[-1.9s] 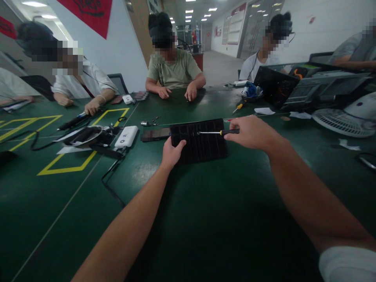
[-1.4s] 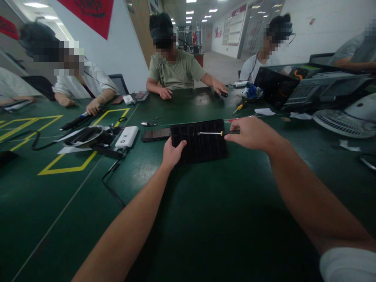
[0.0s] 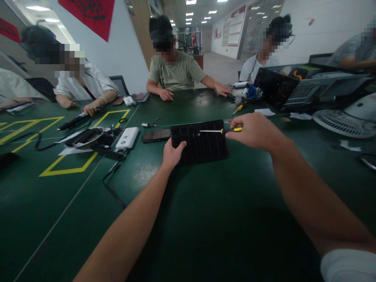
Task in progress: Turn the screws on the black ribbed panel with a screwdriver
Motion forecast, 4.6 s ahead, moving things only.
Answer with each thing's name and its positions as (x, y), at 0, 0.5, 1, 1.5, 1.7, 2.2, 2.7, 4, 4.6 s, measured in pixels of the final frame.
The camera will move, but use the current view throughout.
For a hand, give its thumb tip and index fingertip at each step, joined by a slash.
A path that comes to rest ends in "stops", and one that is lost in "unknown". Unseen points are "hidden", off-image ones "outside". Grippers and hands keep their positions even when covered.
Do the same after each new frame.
right hand: (228, 134)/(232, 134) (225, 136)/(230, 136) (223, 133)/(226, 135) (223, 131)/(224, 134) (225, 132)/(225, 133) stops

